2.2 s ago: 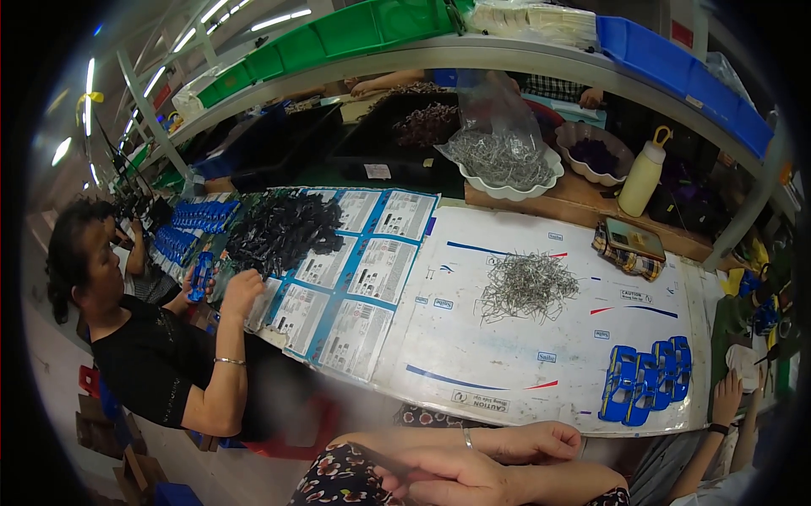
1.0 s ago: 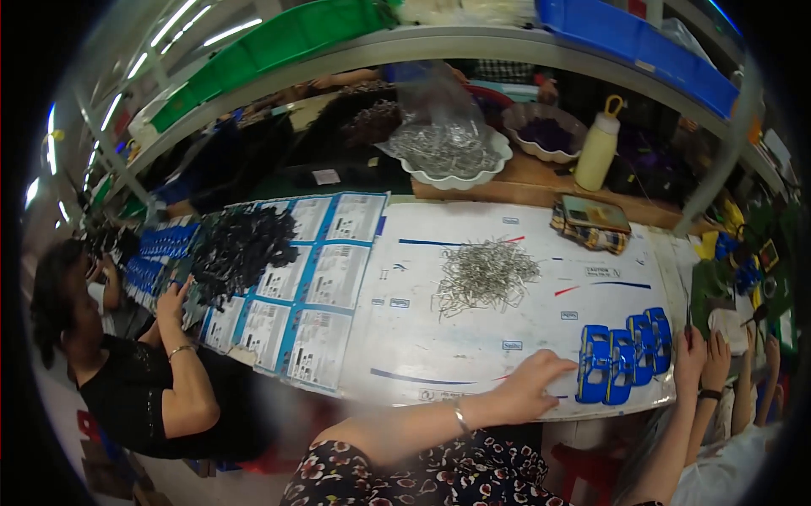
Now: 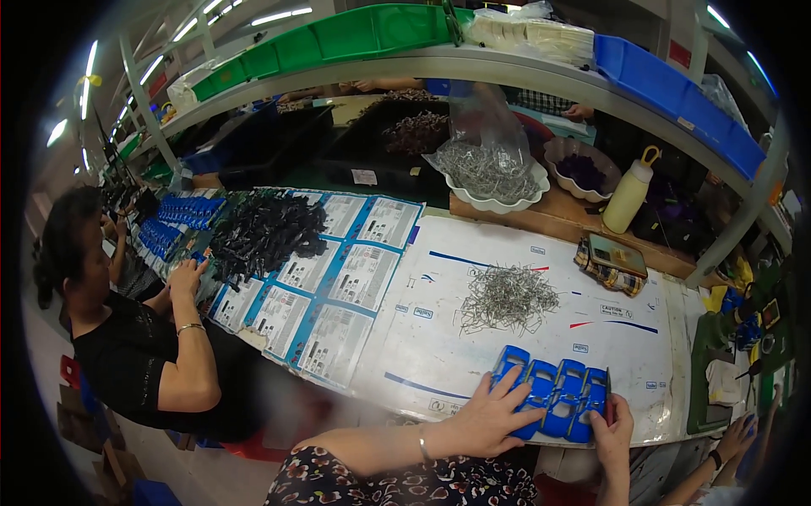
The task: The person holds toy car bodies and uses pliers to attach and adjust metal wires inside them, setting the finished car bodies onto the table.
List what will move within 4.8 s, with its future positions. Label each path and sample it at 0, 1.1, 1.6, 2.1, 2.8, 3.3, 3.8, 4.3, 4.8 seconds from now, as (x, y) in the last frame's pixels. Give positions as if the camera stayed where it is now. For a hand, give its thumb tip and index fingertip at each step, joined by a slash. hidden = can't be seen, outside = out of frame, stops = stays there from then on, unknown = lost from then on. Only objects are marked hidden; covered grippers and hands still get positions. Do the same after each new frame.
red-handled pliers: (610, 402) (554, 371) (556, 354) (553, 347) (474, 399) (459, 399) (451, 399) (456, 399) (458, 401)
blue toy car body: (509, 383) (389, 328) (376, 319) (384, 331) (424, 338) (410, 353) (399, 358) (401, 360) (398, 353)
blue toy car body: (536, 397) (445, 328) stops
blue toy car body: (564, 398) (464, 356) stops
blue toy car body: (589, 405) (494, 366) stops
thin bent metal wire: hidden hidden hidden (529, 336) (447, 373) (432, 372) stops
left hand: (517, 441)/(543, 411) (375, 339)/(379, 313) (346, 321)/(377, 314) (354, 340)/(388, 319) (392, 360)/(421, 316) (397, 396)/(391, 320) (420, 394)/(382, 325) (427, 393)/(388, 323) (419, 386)/(390, 321)
right hand: (591, 414)/(603, 394) (559, 383)/(548, 377) (554, 365)/(564, 366) (555, 356)/(557, 361) (470, 421)/(480, 406) (456, 420)/(469, 404) (453, 420)/(466, 408) (459, 421)/(471, 404) (463, 420)/(471, 405)

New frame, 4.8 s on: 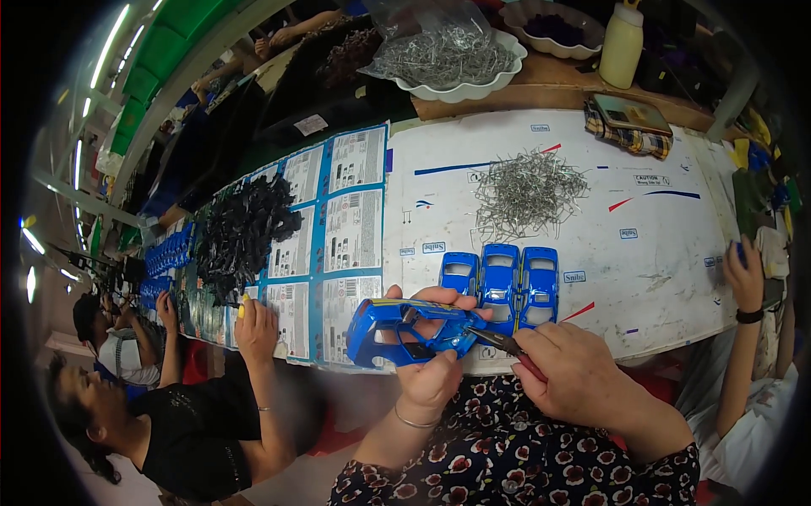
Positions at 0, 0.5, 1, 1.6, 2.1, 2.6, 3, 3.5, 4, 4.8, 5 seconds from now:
red-handled pliers: (509, 347) (507, 348) (506, 346) (498, 337) (508, 338) (509, 341) (507, 335) (580, 273) (586, 274) (587, 241) (578, 236)
blue toy car body: (413, 331) (421, 333) (410, 325) (430, 328) (436, 335) (469, 331) (448, 325) (315, 278) (299, 277) stops
blue toy car body: (459, 277) (459, 277) (459, 277) (459, 277) (459, 277) (459, 277) (459, 277) (459, 277) (483, 299) (412, 304) (405, 314)
left hand: (457, 349)/(393, 283) (464, 341)/(406, 292) (457, 333)/(408, 285) (461, 338)/(438, 289) (467, 332)/(448, 290) (476, 345)/(462, 292) (476, 331)/(464, 288) (330, 295)/(298, 271) (466, 307)/(446, 266) (388, 293)/(415, 266) (397, 298)/(422, 265)
right hand: (521, 367)/(526, 348) (518, 371)/(522, 347) (520, 367)/(521, 342) (525, 356)/(522, 333) (546, 356)/(545, 342) (551, 355)/(551, 342) (545, 353)/(543, 338) (579, 307)/(572, 275) (584, 301)/(585, 271) (594, 262)/(599, 241) (589, 257)/(596, 245)

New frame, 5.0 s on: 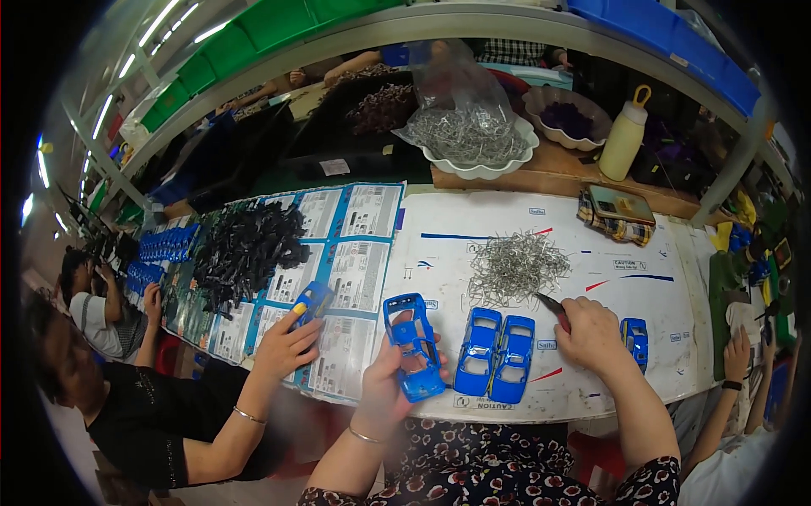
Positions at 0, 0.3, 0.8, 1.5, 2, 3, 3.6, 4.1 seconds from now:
red-handled pliers: (554, 309) (570, 320) (569, 321) (558, 307) (553, 300) (569, 318) (563, 332) (566, 324)
blue toy car body: (413, 347) (413, 343) (438, 346) (435, 349) (456, 356) (463, 368) (571, 381) (498, 365)
left hand: (389, 340)/(414, 316) (381, 341)/(420, 323) (381, 345)/(421, 328) (386, 353)/(418, 327) (414, 361)/(437, 326) (436, 348)/(457, 315) (469, 338)/(490, 306) (436, 337)/(452, 304)
right hand: (561, 327)/(569, 317) (579, 335)/(584, 331) (577, 337)/(582, 331) (569, 325)/(574, 316) (563, 318)/(569, 306) (573, 331)/(575, 328) (562, 352)/(558, 342) (566, 343)/(567, 329)

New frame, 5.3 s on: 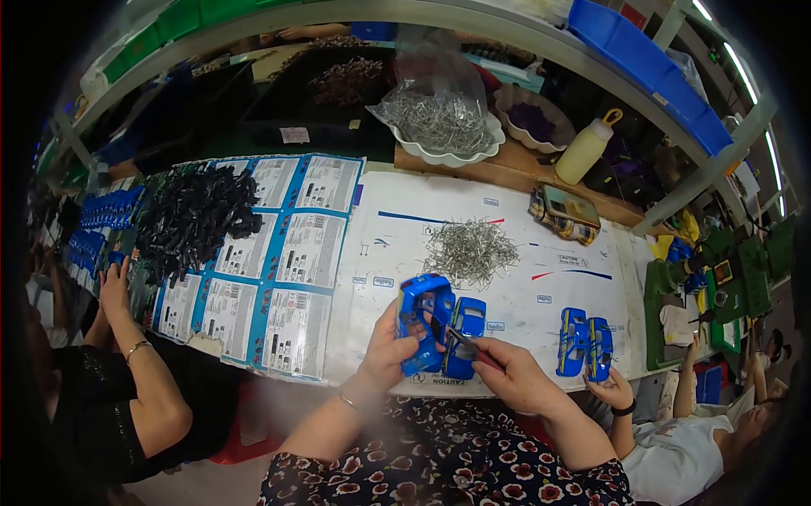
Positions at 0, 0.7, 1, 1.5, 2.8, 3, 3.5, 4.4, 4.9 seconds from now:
red-handled pliers: (471, 348) (446, 336) (461, 337) (445, 335) (430, 345) (425, 346) (416, 341) (408, 337) (407, 341)
blue toy car body: (424, 324) (385, 294) (381, 295) (377, 275) (376, 309) (371, 314) (375, 312) (384, 308) (394, 314)
thin bent metal wire: (442, 324) (418, 316) (434, 314) (412, 312) (397, 327) (392, 329) hidden hidden hidden
left hand: (421, 342)/(430, 295) (349, 307)/(398, 279) (364, 315)/(389, 280) (378, 316)/(360, 251) (389, 341)/(362, 275) (387, 339)/(359, 279) (381, 339)/(364, 286) (377, 345)/(381, 308) (379, 348)/(377, 307)
right hand: (475, 366)/(469, 347) (455, 362)/(451, 344) (464, 358)/(460, 341) (452, 358)/(451, 331) (442, 368)/(440, 342) (440, 369)/(437, 341) (436, 368)/(434, 339) (444, 358)/(436, 338) (438, 355)/(434, 344)

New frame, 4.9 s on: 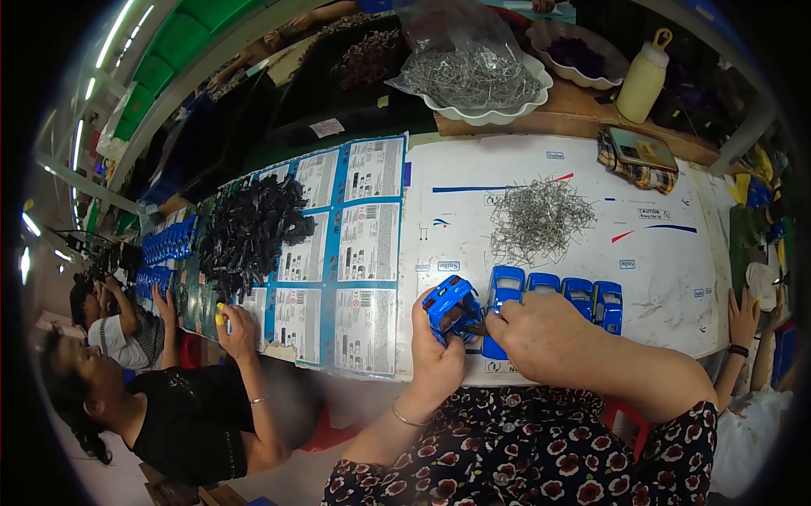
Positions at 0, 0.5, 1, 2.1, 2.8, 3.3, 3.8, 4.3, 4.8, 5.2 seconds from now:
red-handled pliers: (476, 329) (508, 335) (539, 328) (560, 307) (533, 264) (497, 258) (519, 280) (511, 322) (522, 331) (505, 334)
blue toy car body: (452, 310) (347, 275) (323, 266) (174, 324) hidden hidden hidden hidden hidden hidden
blue toy car body: (504, 309) (504, 309) (504, 309) (485, 293) (401, 301) (409, 306) (441, 311) (430, 321) (423, 307) (420, 315)
thin bent metal wire: hidden hidden hidden hidden hidden (484, 263) (480, 265) (471, 311) (486, 312) (467, 323)
left hand: (450, 335)/(443, 294) (368, 303)/(339, 270) (339, 280)/(305, 258) (490, 319)/(484, 271) (398, 323)/(414, 275) (382, 316)/(428, 289) (454, 348)/(448, 279) (415, 341)/(449, 288) (422, 336)/(415, 274) (422, 348)/(403, 271)
right hand: (509, 342)/(506, 330) (520, 362)/(516, 334) (564, 350)/(542, 332) (566, 333)/(557, 301) (553, 279)/(556, 265) (525, 257)/(522, 252) (530, 293)/(531, 286) (518, 346)/(517, 329) (528, 350)/(525, 333) (515, 353)/(511, 337)

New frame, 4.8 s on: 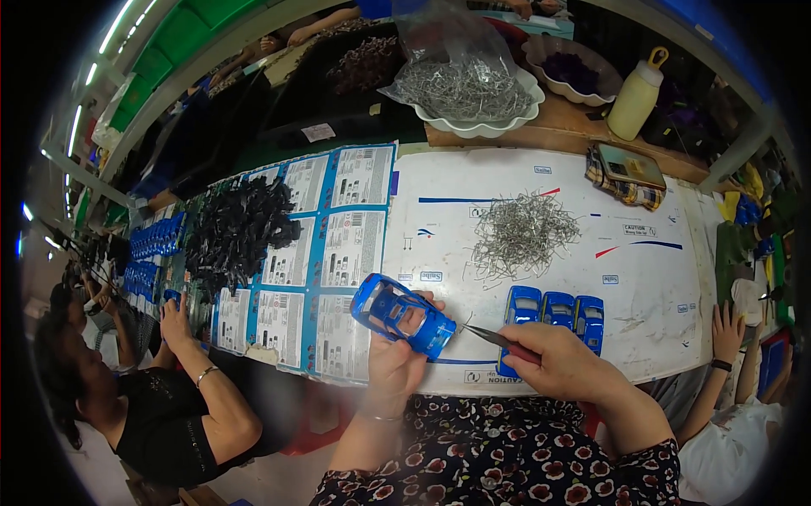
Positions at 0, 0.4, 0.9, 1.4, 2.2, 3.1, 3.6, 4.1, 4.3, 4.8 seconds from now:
red-handled pliers: (502, 343) (485, 345) (478, 348) (472, 348) (469, 344) (465, 337) (466, 340) (468, 343) (470, 342) (486, 334)
blue toy car body: (404, 316) (401, 324) (394, 327) (397, 336) (397, 338) (432, 321) (426, 321) (425, 320) (420, 319) (384, 294)
thin bent metal wire: (466, 323) (447, 333) (439, 340) (438, 342) hidden hidden hidden hidden hidden hidden
left hand: (402, 345)/(398, 283) (402, 356)/(385, 280) (396, 360)/(380, 283) (427, 345)/(377, 289) (430, 345)/(387, 298) (439, 350)/(426, 306) (440, 349)/(429, 307) (442, 342)/(434, 310) (442, 342)/(435, 309) (398, 320)/(369, 280)
right hand: (508, 362)/(505, 345) (494, 364)/(491, 349) (491, 364)/(488, 348) (490, 364)/(485, 348) (500, 363)/(487, 344) (501, 346)/(495, 337) (502, 349)/(494, 337) (506, 350)/(496, 336) (507, 351)/(496, 336) (509, 353)/(507, 332)

